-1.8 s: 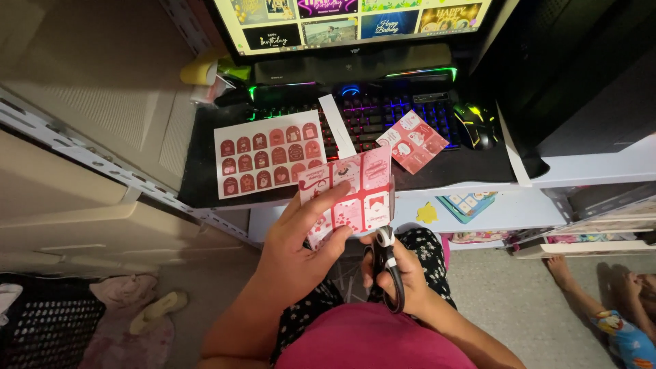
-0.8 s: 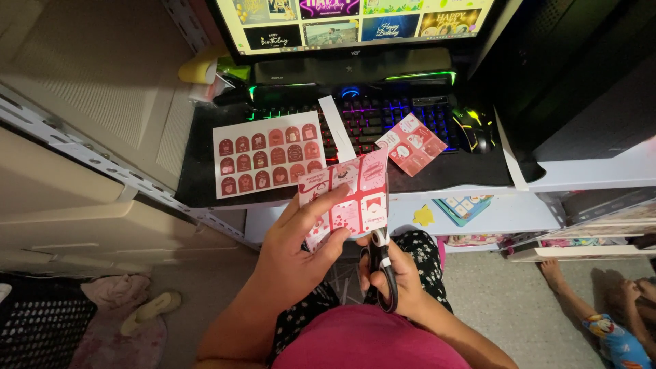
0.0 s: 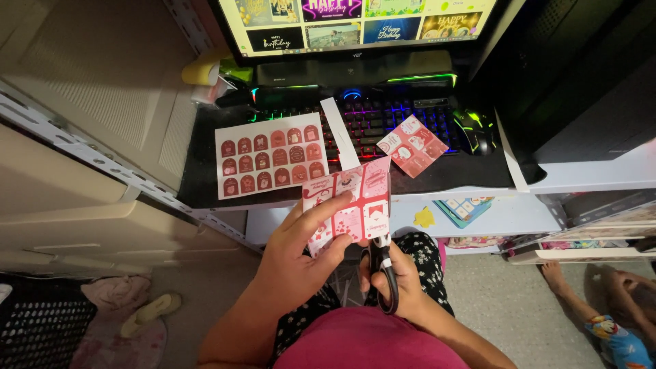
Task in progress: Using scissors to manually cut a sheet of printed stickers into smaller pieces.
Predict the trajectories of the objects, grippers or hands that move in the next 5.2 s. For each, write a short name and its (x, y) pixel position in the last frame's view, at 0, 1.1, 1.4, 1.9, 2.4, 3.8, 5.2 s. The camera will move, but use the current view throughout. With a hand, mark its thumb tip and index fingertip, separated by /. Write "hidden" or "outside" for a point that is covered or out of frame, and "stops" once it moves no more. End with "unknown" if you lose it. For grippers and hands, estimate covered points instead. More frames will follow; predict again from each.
pink Valentine sticker sheet with six designs: (347, 205) (348, 207) (348, 208) (348, 212) (349, 211) (354, 207) (416, 229)
black and white scissors: (381, 242) (382, 246) (381, 248) (383, 251) (383, 251) (392, 249) (519, 203)
left hand: (345, 237)/(344, 199) (345, 240)/(346, 200) (345, 241)/(345, 201) (346, 245)/(346, 204) (346, 245)/(346, 206) (351, 241)/(349, 204) (371, 252)/(379, 234)
right hand: (376, 280)/(360, 242) (376, 275)/(363, 228) (379, 275)/(363, 232) (380, 275)/(362, 230) (378, 273)/(362, 227) (380, 274)/(374, 226) (447, 223)/(477, 193)

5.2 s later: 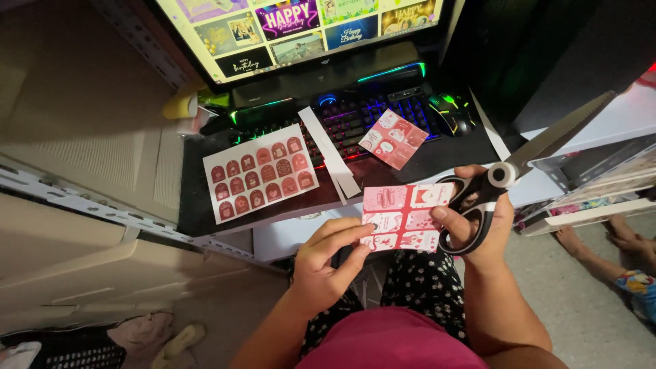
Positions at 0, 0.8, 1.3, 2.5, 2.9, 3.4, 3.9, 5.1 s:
pink Valentine sticker sheet with six designs: (405, 218) (385, 241) (388, 234) (364, 198) (345, 190) (331, 194) (305, 177) (302, 177)
black and white scissors: (500, 175) (473, 187) (471, 177) (473, 146) (423, 176) (409, 176) (377, 241) (371, 244)
left hand: (365, 248)/(369, 229) (355, 255)/(345, 212) (360, 247)/(333, 188) (357, 227)/(314, 183) (342, 218)/(300, 182) (350, 213)/(333, 183) (335, 198)/(299, 171) (333, 198)/(297, 173)
right hand: (435, 207)/(459, 173) (415, 224)/(438, 187) (416, 217)/(438, 178) (413, 186)/(436, 146) (378, 219)/(393, 181) (374, 222)/(381, 185) (379, 285)/(360, 244) (371, 287)/(355, 246)

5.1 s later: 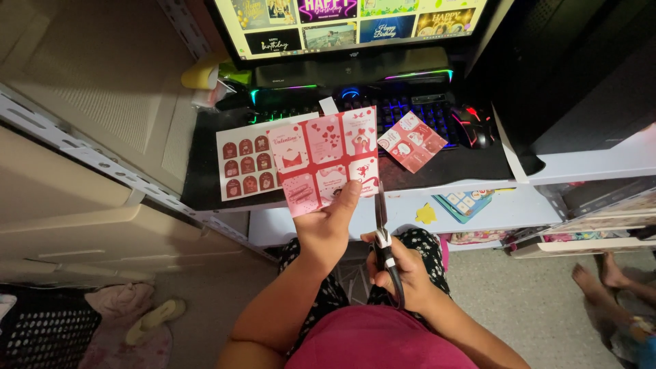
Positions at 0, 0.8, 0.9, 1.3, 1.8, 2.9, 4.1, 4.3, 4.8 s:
pink Valentine sticker sheet with six designs: (327, 161) (328, 161) (329, 163) (334, 169) (335, 172) (342, 180) (354, 193) (354, 194) (345, 201)
left hand: (355, 186)/(322, 156) (358, 187)/(324, 156) (359, 188)/(327, 159) (361, 197)/(350, 186) (363, 199)/(349, 183) (368, 207)/(356, 188) (375, 216)/(366, 190) (375, 225)/(369, 207) (337, 230)/(332, 195)

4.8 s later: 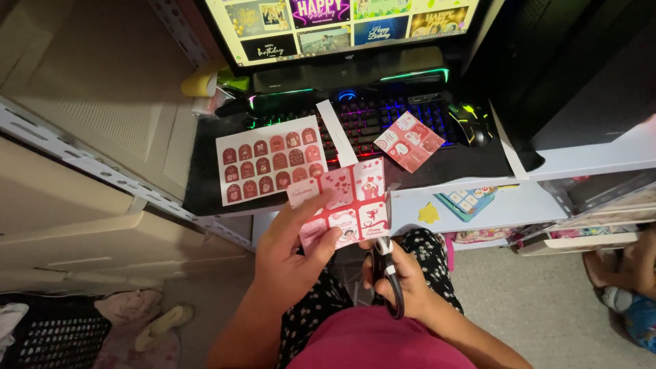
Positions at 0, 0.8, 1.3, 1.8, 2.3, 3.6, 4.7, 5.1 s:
pink Valentine sticker sheet with six designs: (342, 205) (346, 208) (348, 210) (346, 211) (348, 216) (347, 218) (335, 222) (324, 225)
left hand: (335, 234)/(329, 199) (340, 234)/(337, 202) (343, 237)/(340, 206) (343, 237)/(338, 205) (342, 244)/(339, 211) (340, 243)/(338, 210) (329, 246)/(326, 215) (318, 248)/(314, 217)
right hand: (379, 287)/(363, 245) (379, 282)/(367, 241) (378, 279)/(368, 233) (376, 281)/(367, 234) (379, 277)/(367, 230) (380, 278)/(368, 232) (372, 277)/(363, 231) (360, 277)/(354, 231)

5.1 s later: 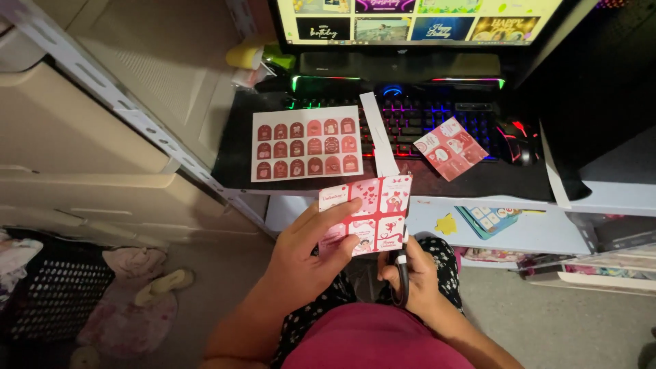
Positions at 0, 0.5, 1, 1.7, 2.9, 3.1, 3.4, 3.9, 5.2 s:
pink Valentine sticker sheet with six designs: (364, 216) (357, 217) (359, 216) (362, 217) (364, 214) (364, 213) (365, 213) (372, 209) (377, 201)
black and white scissors: (402, 248) (399, 244) (399, 248) (401, 250) (402, 252) (403, 248) (405, 244) (409, 236) (480, 183)
left hand: (354, 238)/(355, 206) (348, 241)/(349, 207) (352, 244)/(353, 210) (353, 242)/(355, 209) (356, 237)/(358, 206) (355, 236)/(357, 204) (356, 238)/(358, 205) (358, 234)/(357, 197) (363, 230)/(360, 192)
right hand: (386, 274)/(384, 227) (387, 279)/(376, 231) (386, 277)/(380, 227) (390, 276)/(380, 230) (389, 275)/(381, 234) (388, 275)/(381, 231) (393, 277)/(381, 230) (394, 266)/(389, 221) (419, 217)/(442, 182)

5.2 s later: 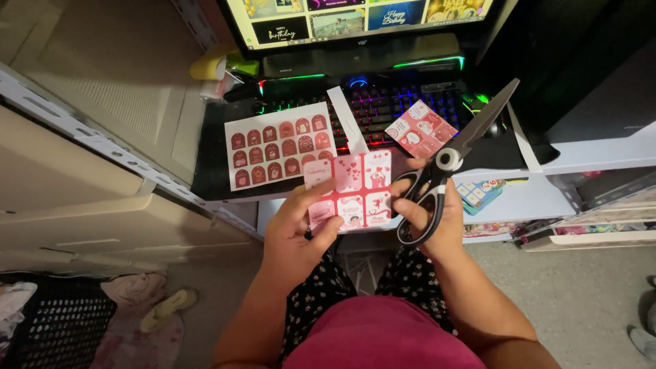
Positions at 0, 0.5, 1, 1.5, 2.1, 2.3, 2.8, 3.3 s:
pink Valentine sticker sheet with six designs: (350, 192) (344, 176) (343, 165) (355, 156) (368, 157) (367, 160) (379, 170) (376, 190)
black and white scissors: (448, 160) (438, 179) (442, 171) (447, 161) (463, 148) (464, 151) (471, 158) (475, 155)
left hand: (340, 221)/(331, 185) (333, 210)/(320, 174) (341, 205)/(323, 160) (336, 192)/(331, 154) (352, 200)/(324, 154) (347, 196)/(305, 143) (358, 197)/(348, 165) (355, 205)/(370, 183)
right hand: (395, 201)/(413, 164) (385, 217)/(406, 178) (388, 208)/(408, 171) (387, 193)/(411, 164) (397, 174)/(428, 145) (396, 176)/(429, 145) (408, 187)/(438, 157) (408, 187)/(437, 155)

